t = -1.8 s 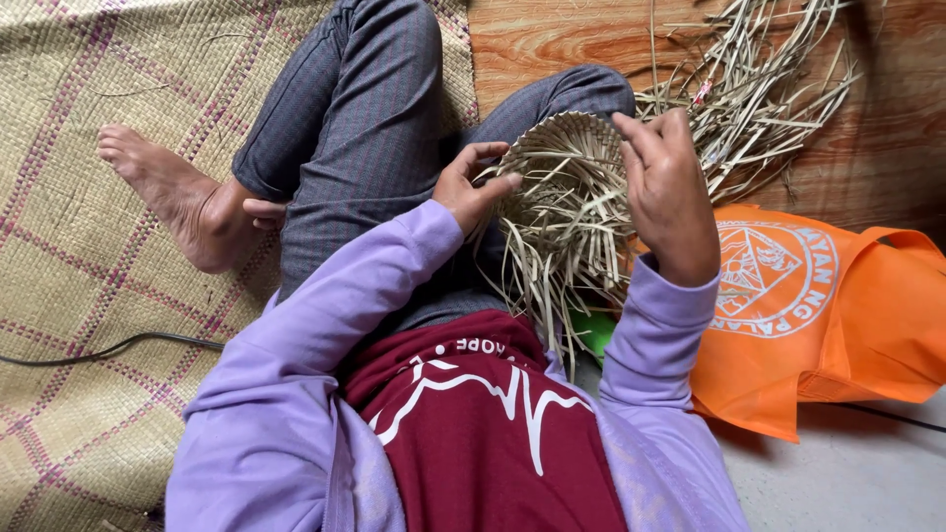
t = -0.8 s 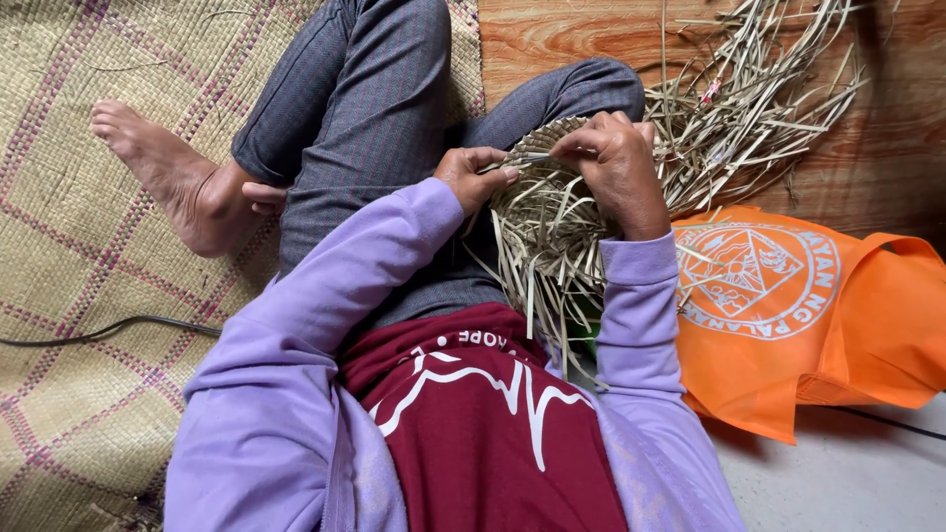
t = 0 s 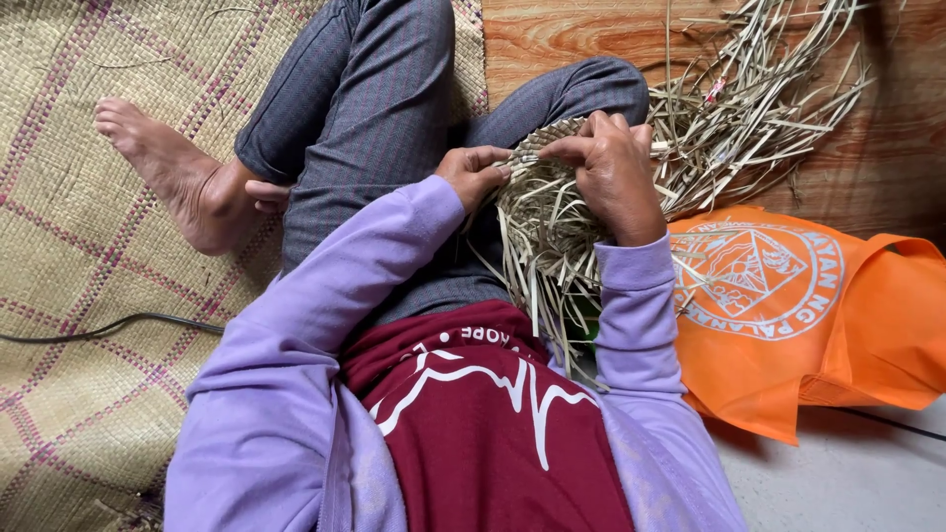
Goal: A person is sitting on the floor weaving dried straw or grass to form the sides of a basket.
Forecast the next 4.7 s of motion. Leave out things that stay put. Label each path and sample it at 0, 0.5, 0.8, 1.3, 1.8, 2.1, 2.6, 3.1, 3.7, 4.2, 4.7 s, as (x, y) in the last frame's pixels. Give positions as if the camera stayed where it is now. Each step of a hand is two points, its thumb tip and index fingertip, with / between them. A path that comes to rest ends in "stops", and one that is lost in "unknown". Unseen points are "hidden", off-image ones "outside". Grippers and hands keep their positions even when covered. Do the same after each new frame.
partly woven straw basket: (559, 197) (556, 186) (581, 166) (567, 163) (561, 166) (550, 168) (554, 164) (556, 168) (557, 170) (560, 167) (564, 167)
left hand: (515, 175)/(520, 154) (512, 168)/(515, 149) (503, 160)/(508, 138) (503, 154)/(496, 126) (515, 128)/(511, 122) (503, 125)/(503, 134) (509, 130)/(511, 138) (514, 136)/(518, 145) (513, 135)/(513, 141) (514, 132)/(512, 139) (525, 126)/(521, 127)
right hand: (564, 155)/(548, 159) (562, 149)/(565, 145) (532, 160)/(522, 153) (534, 152)/(531, 148) (534, 157)/(522, 148) (537, 156)/(534, 144) (540, 144)/(539, 136) (543, 153)/(546, 150) (543, 154)/(541, 146) (515, 155)/(524, 155) (505, 157)/(520, 143)

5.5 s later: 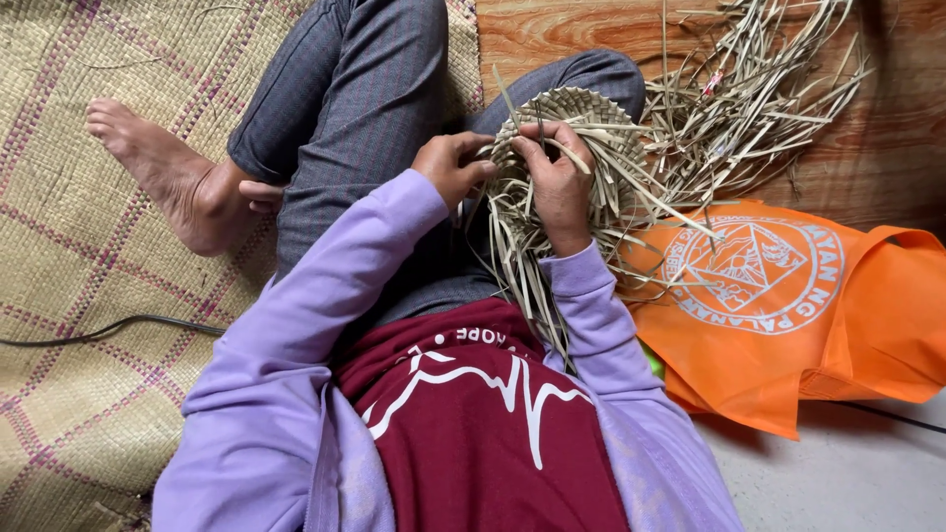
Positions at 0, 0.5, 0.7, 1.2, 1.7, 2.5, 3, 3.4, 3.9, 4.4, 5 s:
left hand: (496, 170)/(494, 144) (488, 153)/(490, 157) (489, 149)/(489, 155) (495, 161)/(489, 160) (497, 161)/(495, 160) (497, 163)/(497, 161) (503, 164)/(497, 164) (500, 164)/(496, 167) (519, 208)/(505, 171) (504, 165)/(496, 165) (498, 162)/(493, 165)
right hand: (514, 140)/(523, 130) (523, 135)/(530, 133) (526, 138)/(530, 135) (823, 121)/(831, 107) (530, 146)/(535, 140) (523, 163)/(526, 159) (563, 147)/(574, 149) (685, 93)/(692, 101) (532, 169)/(540, 159) (533, 151)/(540, 154) (543, 150)/(559, 152)

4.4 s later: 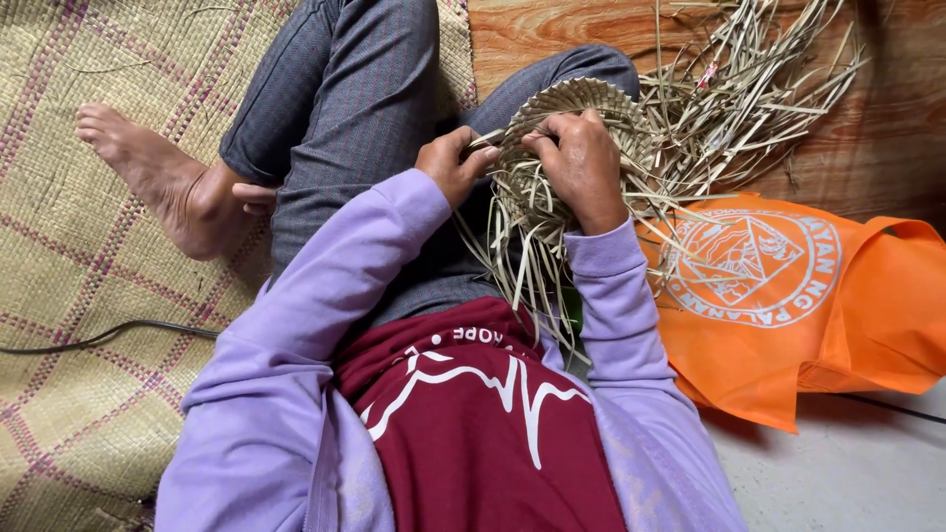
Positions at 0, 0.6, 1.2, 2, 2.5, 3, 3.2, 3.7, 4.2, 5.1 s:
left hand: (500, 156)/(492, 157) (494, 153)/(489, 157) (508, 184)/(503, 170) (512, 190)/(507, 169) (508, 172)/(503, 163) (512, 167)/(490, 156) (510, 165)/(493, 153) (505, 158)/(495, 151) (511, 144)/(501, 162) (439, 157)/(445, 153)
right hand: (529, 142)/(536, 144) (540, 140)/(555, 141) (518, 163)/(528, 146) (522, 159)/(535, 152) (538, 148)/(545, 144) (544, 143)/(548, 144) (539, 146)/(543, 144) (541, 138)/(547, 139) (544, 139)/(548, 141) (529, 154)/(531, 154)

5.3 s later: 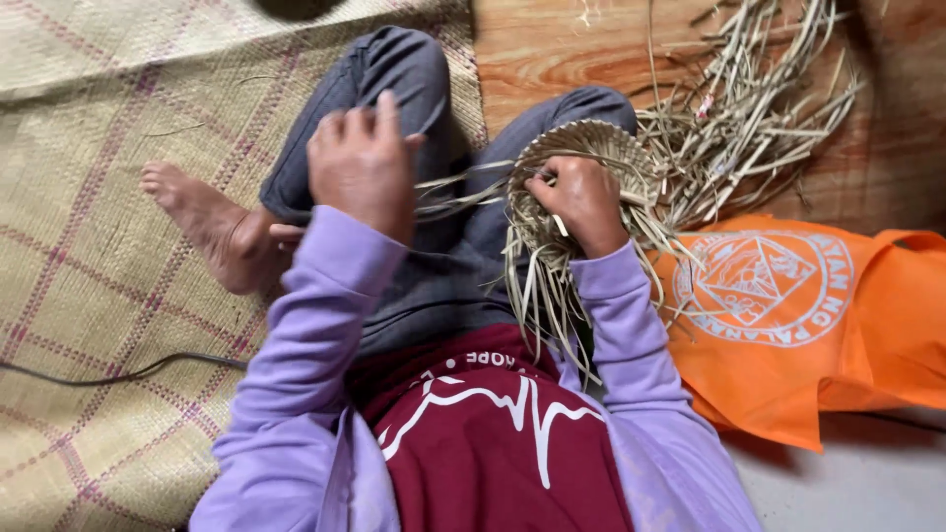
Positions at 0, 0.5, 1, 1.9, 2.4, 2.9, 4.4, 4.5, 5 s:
partly woven straw basket: (579, 189) (583, 187) (576, 184) (565, 177) (562, 181) (567, 198) (564, 199) (565, 201) (552, 202)
left hand: (417, 136)/(381, 93) (535, 174)/(509, 179) (515, 204)/(497, 200) (516, 164)/(503, 172) (513, 168)/(512, 181) (507, 172)/(510, 184) (503, 179)/(504, 176) (507, 178)/(506, 175) (511, 175)/(507, 172)
right hand: (533, 184)/(547, 180) (546, 179)/(549, 175) (581, 174)/(583, 172) (594, 114)/(596, 99) (613, 114)/(604, 104) (741, 116)/(752, 78) (540, 168)/(539, 163) (541, 165)/(541, 160) (535, 168)/(533, 159)

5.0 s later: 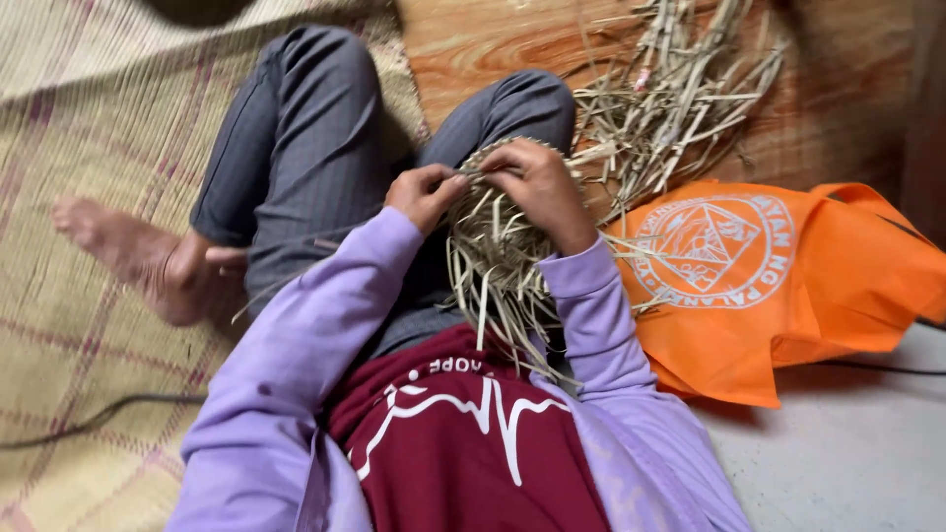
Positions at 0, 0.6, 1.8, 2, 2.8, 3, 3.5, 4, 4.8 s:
left hand: (465, 185)/(461, 182) (459, 181)/(465, 176) (465, 189)/(470, 180) (463, 191)/(470, 179) (404, 203)/(399, 206) (401, 268)/(392, 292) (460, 195)/(462, 191) (462, 199)/(453, 194) (454, 205)/(454, 199)
right hand: (486, 180)/(482, 171) (504, 182)/(501, 175) (498, 182)/(495, 178) stops

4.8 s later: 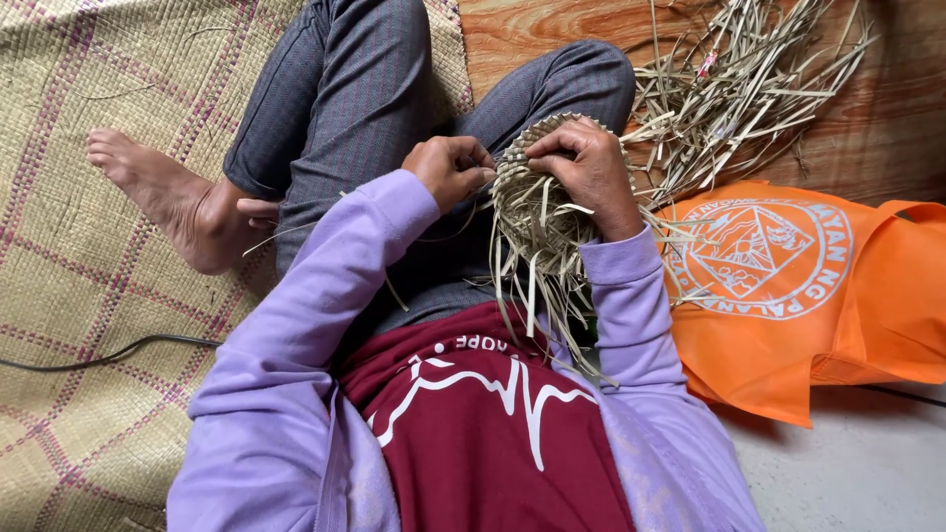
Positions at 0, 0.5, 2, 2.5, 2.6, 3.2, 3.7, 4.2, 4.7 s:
left hand: (488, 181)/(488, 174) (488, 179)/(488, 172) (501, 161)/(499, 166) (503, 175)/(501, 140) (502, 174)/(501, 135) (503, 176)/(504, 148) (508, 177)/(506, 166) (497, 175)/(499, 160) (508, 164)/(503, 162)
right hand: (526, 163)/(531, 155) (526, 163)/(531, 154) (523, 164)/(529, 155) (525, 165)/(530, 157) (524, 165)/(529, 159) (525, 166)/(527, 159) (528, 166)/(529, 161) (581, 161)/(583, 155) (613, 159)/(611, 154)

